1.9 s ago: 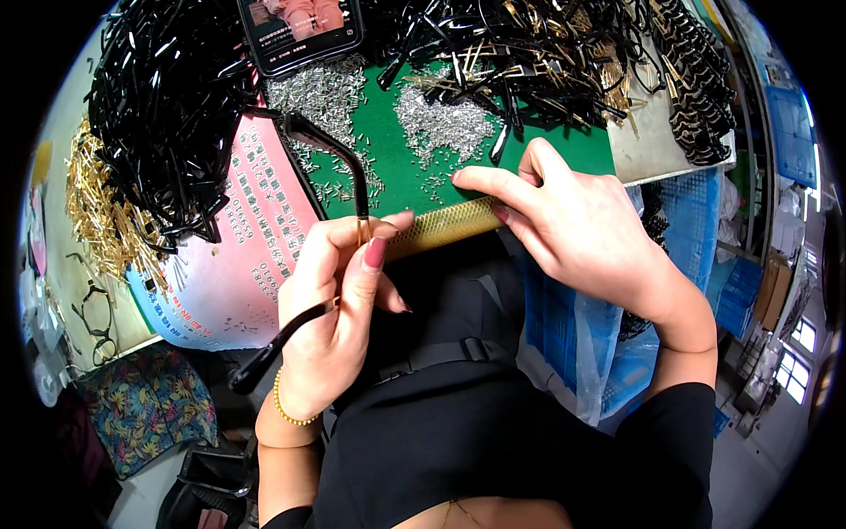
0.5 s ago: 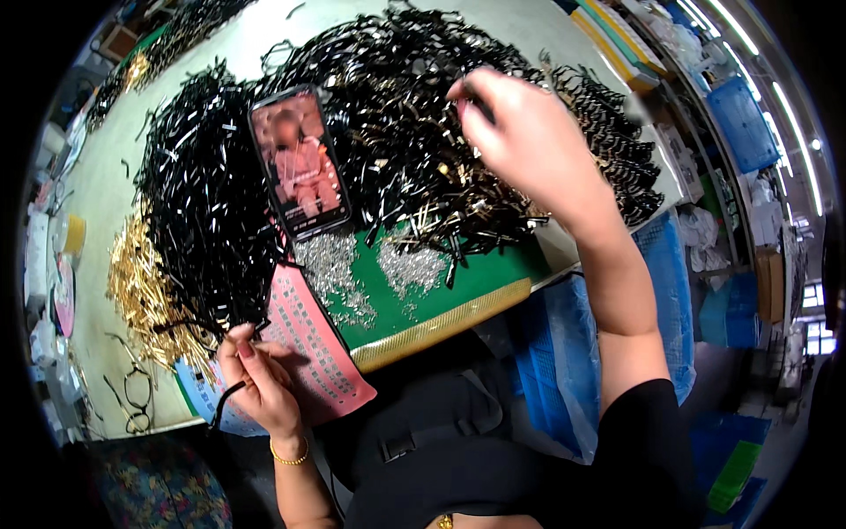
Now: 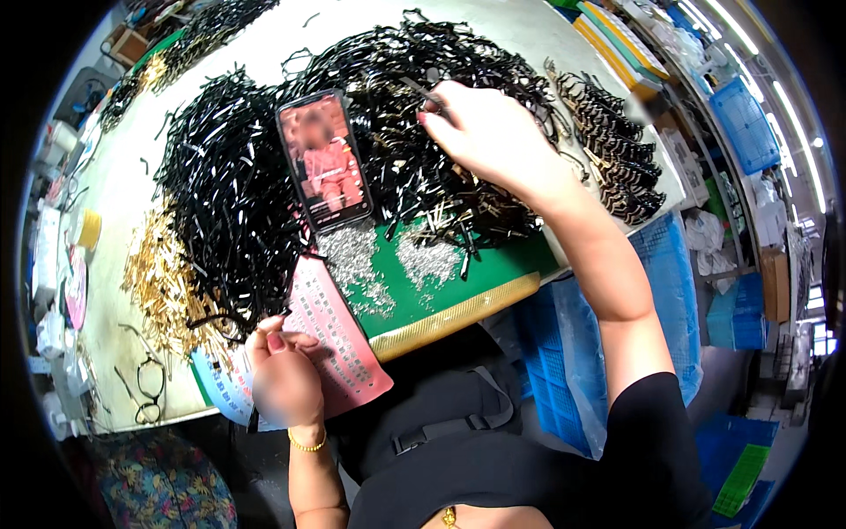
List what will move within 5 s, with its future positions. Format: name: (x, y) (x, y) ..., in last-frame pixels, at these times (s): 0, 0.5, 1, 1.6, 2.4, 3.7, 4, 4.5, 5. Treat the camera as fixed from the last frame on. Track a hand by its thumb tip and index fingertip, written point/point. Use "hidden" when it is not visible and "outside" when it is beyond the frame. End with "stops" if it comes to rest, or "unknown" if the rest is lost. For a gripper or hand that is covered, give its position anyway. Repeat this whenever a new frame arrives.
black electric screwdriver: (434, 101) (511, 101) (436, 356) (424, 340) (410, 321) (401, 311) (397, 316) (475, 283) (450, 307)
black and gold temple arm: (217, 319) (232, 329) (262, 325) (226, 314) (271, 282) (294, 274) (297, 269) (301, 271) (250, 261)
black and gold temple arm: (254, 415) (271, 427) (304, 447) (263, 394) (284, 313) (305, 300) (309, 295) (312, 296) (200, 344)
black eyeglass frame front: hidden hidden (350, 340) (334, 343) (353, 389) (362, 385) (365, 385) (361, 385) (340, 317)
left hand: (266, 336)/(274, 315) (275, 341)/(281, 319) (293, 348)/(287, 320) (288, 323)/(295, 302) (323, 314)/(324, 298) (326, 310)/(329, 312) (330, 318)/(322, 291) (324, 309)/(329, 307) (230, 326)/(226, 299)
right hand: (427, 114)/(448, 104) (460, 105)/(477, 97) (405, 370)/(406, 364) (452, 318)/(407, 299) (418, 338)/(365, 330) (415, 324)/(350, 317) (415, 324)/(353, 318) (388, 327)/(355, 292) (451, 317)/(428, 294)

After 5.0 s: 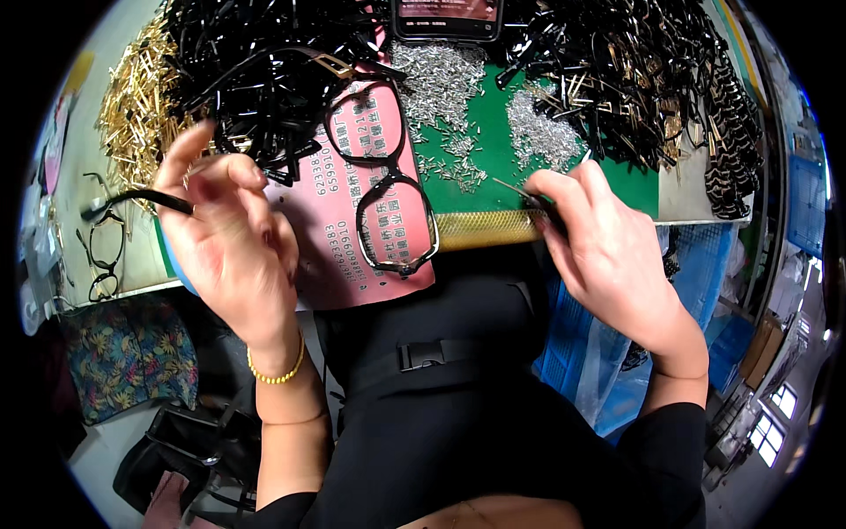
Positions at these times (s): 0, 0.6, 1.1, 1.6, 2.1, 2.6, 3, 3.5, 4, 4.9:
black electric screwdriver: (549, 209) (571, 207) (561, 215) (549, 224) (580, 225) (609, 227) (610, 227) (605, 223) (495, 204) (519, 212)
black and gold temple arm: (264, 56) (264, 56) (256, 50) (248, 38) (253, 48) (262, 45) (245, 59) (245, 61) (125, 125) hidden
black and gold temple arm: (145, 197) (240, 270) (397, 371) (325, 334) (320, 355) (325, 364) (309, 295) (324, 337) hidden hidden
black eyeglass frame front: (386, 173) (386, 173) (377, 164) (370, 137) (369, 138) (365, 141) (368, 137) (373, 132) (319, 230) (95, 232)
left hand: (200, 163)/(207, 119) (292, 241)/(287, 220) (415, 288)/(406, 294) (384, 262)/(366, 256) (374, 256)/(368, 251) (374, 261)/(373, 255) (361, 253)/(365, 246) (364, 250)/(365, 247) (356, 316)/(334, 303) (131, 218)/(129, 221)
right hand: (542, 222)/(528, 180) (553, 228)/(511, 185) (549, 220)/(510, 180) (529, 244)/(465, 201) (494, 254)/(412, 221) (498, 256)/(414, 225) (490, 255)/(412, 222) (456, 242)/(406, 207) (474, 226)/(450, 196) (488, 228)/(463, 216)

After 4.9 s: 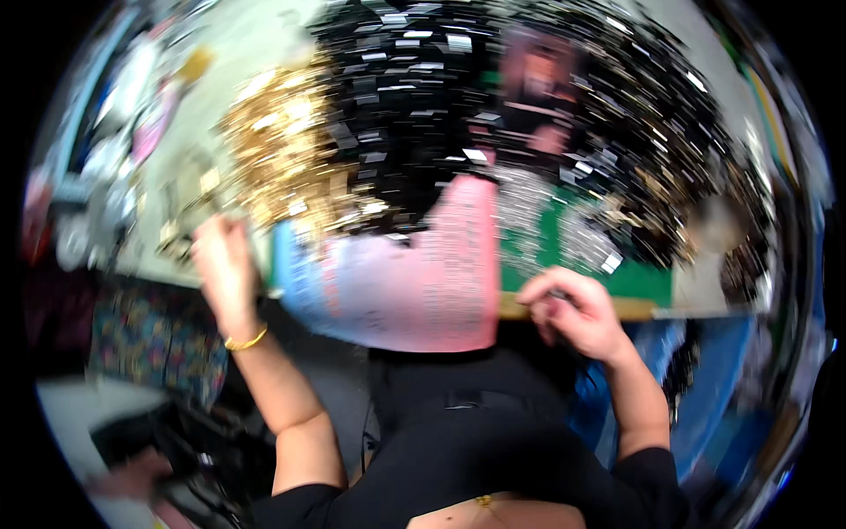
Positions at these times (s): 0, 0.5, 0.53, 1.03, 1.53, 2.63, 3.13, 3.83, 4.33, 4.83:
black electric screwdriver: (560, 299) (624, 230) (617, 226) (641, 301) (632, 303) hidden hidden (598, 356) (506, 209) (474, 168)
black and gold temple arm: hidden hidden hidden (614, 291) (587, 304) (550, 238) (538, 240) (563, 255) (425, 260) (288, 241)
gold metal hinge piece: hidden (372, 224) (372, 224) (466, 272) (549, 317) (529, 284) (515, 286) (530, 285) hidden hidden
left hand: (233, 223)/(228, 225) (327, 219)/(334, 206) (365, 226)/(371, 213) (500, 293)/(512, 270) (535, 324)/(552, 310) (529, 293)/(536, 285) (518, 294)/(526, 285) (521, 301)/(527, 277) (440, 286)/(435, 254) (298, 239)/(290, 234)
right hand: (537, 307)/(521, 297) (634, 249)/(635, 233) (631, 244)/(632, 230) (606, 299)/(602, 275) (600, 288)/(602, 281) (602, 312)/(582, 282) (597, 311)/(574, 278) (572, 325)/(557, 293) (523, 242)/(524, 220) (481, 191)/(496, 178)

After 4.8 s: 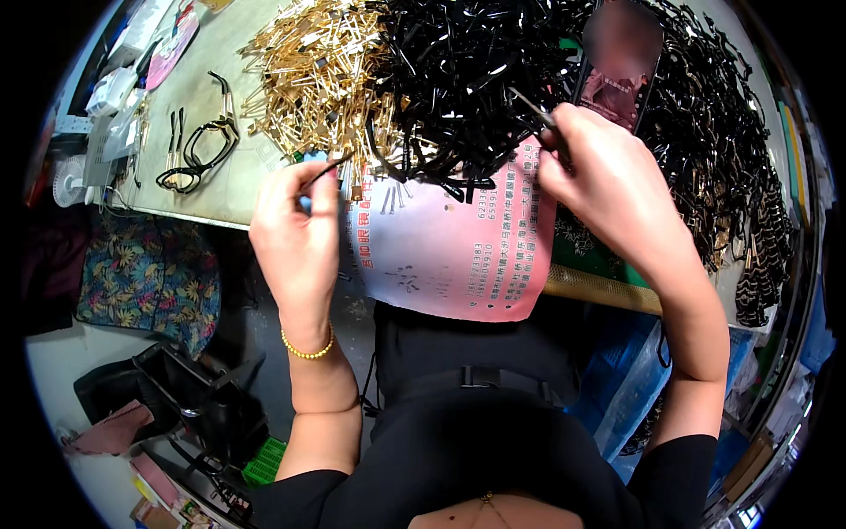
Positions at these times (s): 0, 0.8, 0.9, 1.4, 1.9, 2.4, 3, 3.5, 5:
black electric screwdriver: (550, 126) (664, 308) (663, 308) (636, 306) (635, 303) (635, 299) (631, 354) (754, 141) hidden
black and gold temple arm: (321, 173) (578, 361) (576, 366) (550, 350) (555, 311) (560, 301) (560, 312) hidden (436, 167)
black and gold temple arm: hidden (643, 296) (644, 295) (608, 250) (568, 207) (581, 208) (585, 239) (454, 192) (405, 112)
gold metal hinge piece: hidden (598, 309) (598, 314) (578, 289) (555, 264) (563, 255) (560, 267) hidden (464, 158)
left hand: (334, 171)/(324, 166) (586, 316)/(602, 298) (586, 317)/(601, 301) (555, 296)/(556, 286) (562, 277)/(561, 258) (566, 272)/(570, 261) (547, 278)/(568, 252) (457, 195)/(461, 163) (480, 167)/(477, 139)
right hand: (554, 150)/(570, 141) (635, 300)/(639, 295) (633, 301)/(634, 296) (618, 311)/(625, 286) (635, 298)/(624, 265) (627, 298)/(615, 250) (605, 317)/(591, 271) (744, 149)/(748, 163) (620, 294)/(603, 252)

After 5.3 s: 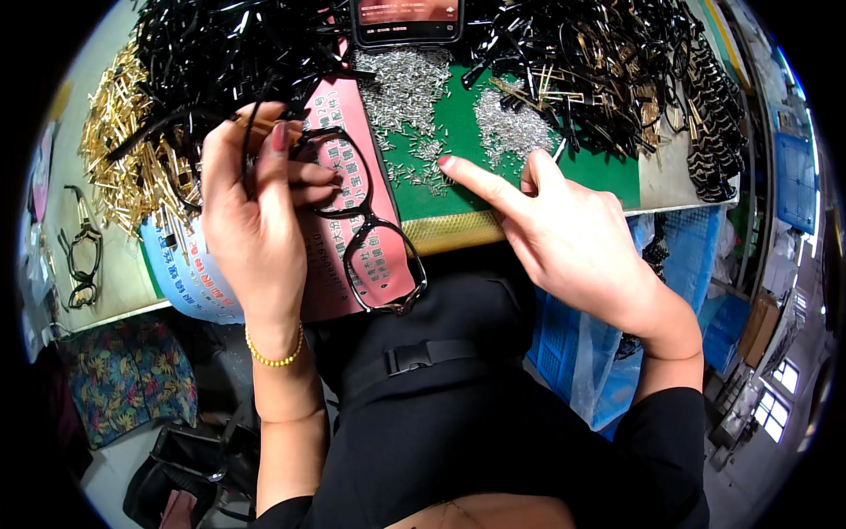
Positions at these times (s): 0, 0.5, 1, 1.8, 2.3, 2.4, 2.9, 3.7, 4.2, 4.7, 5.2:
black electric screwdriver: hidden (475, 205) (471, 203) (464, 200) (462, 209) (459, 209) (591, 197) (547, 207) (534, 204) (566, 217) (600, 233)
black and gold temple arm: (247, 145) (322, 154) (337, 149) (362, 141) (374, 151) (375, 149) (373, 150) (192, 155) (211, 257) (350, 339) (301, 334)
black and gold temple arm: (178, 116) (275, 116) (343, 152) (314, 102) (327, 120) (329, 117) (326, 114) (241, 54) (241, 54) (221, 35) (204, 39)
black eyeglass frame front: (362, 218) (372, 290) (379, 291) (378, 289) (380, 291) (380, 290) (379, 293) (349, 201) (349, 201) (342, 149) (343, 144)
gold metal hinge piece: hidden hidden hidden hidden hidden hidden hidden (211, 210) (297, 264) (359, 299) (351, 269)
gold metal hinge piece: hidden hidden hidden (359, 159) hidden hidden hidden (307, 84) (307, 84) (296, 44) (301, 34)
left hand: (275, 137)/(275, 109) (341, 172)/(345, 154) (347, 202)/(363, 176) (353, 176)/(357, 168) (357, 189)/(357, 171) (359, 186)/(358, 171) (360, 183)/(361, 168) (196, 175)/(218, 108) (248, 248)/(250, 231) (367, 278)/(356, 283) (369, 271)/(347, 263)
right hand: (518, 218)/(460, 167) (475, 233)/(403, 205) (476, 235)/(411, 208) (469, 219)/(388, 190) (462, 225)/(394, 191) (460, 225)/(394, 191) (443, 207)/(405, 162) (521, 226)/(485, 187) (529, 225)/(469, 172) (495, 259)/(429, 211) (473, 255)/(391, 229)

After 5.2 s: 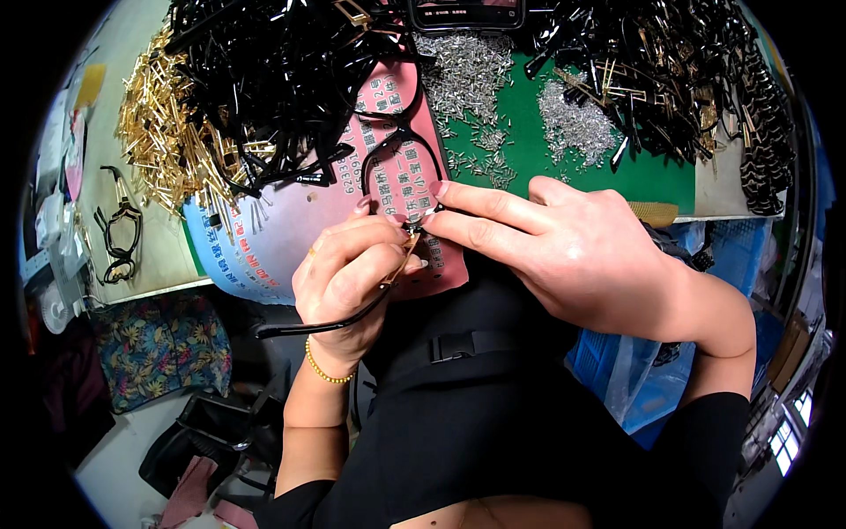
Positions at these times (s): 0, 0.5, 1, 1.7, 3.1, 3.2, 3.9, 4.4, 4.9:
black electric screwdriver: (658, 239) (659, 233) (638, 215) (628, 227) (588, 203) (598, 216) (647, 139) (709, 90) (660, 237)
black and gold temple arm: (346, 320) (354, 295) (358, 331) (342, 287) hidden hidden hidden hidden hidden
black and gold temple arm: (245, 16) (252, 9) (256, 6) (280, 8) hidden hidden hidden hidden hidden
black eyeglass frame front: (399, 128) (406, 123) (406, 125) (415, 125) (102, 221) (95, 229) stops
gold metal hinge piece: (353, 13) (360, 8) (365, 8) (376, 15) hidden hidden hidden hidden hidden
left hand: (421, 259)/(400, 251) (401, 244)/(400, 238) (400, 248)/(396, 248) (411, 232)/(394, 233) (112, 212)/(105, 228) (102, 182)/(87, 184) (560, 64)/(552, 45) (607, 44)/(593, 31) (450, 227)/(451, 219)
right hand: (528, 250)/(448, 218) (516, 247)/(446, 217) (485, 234)/(448, 200) (474, 228)/(444, 193) (552, 206)/(539, 208) (547, 217)/(542, 217) (638, 134)/(638, 122) (673, 68)/(685, 81) (608, 240)/(609, 222)

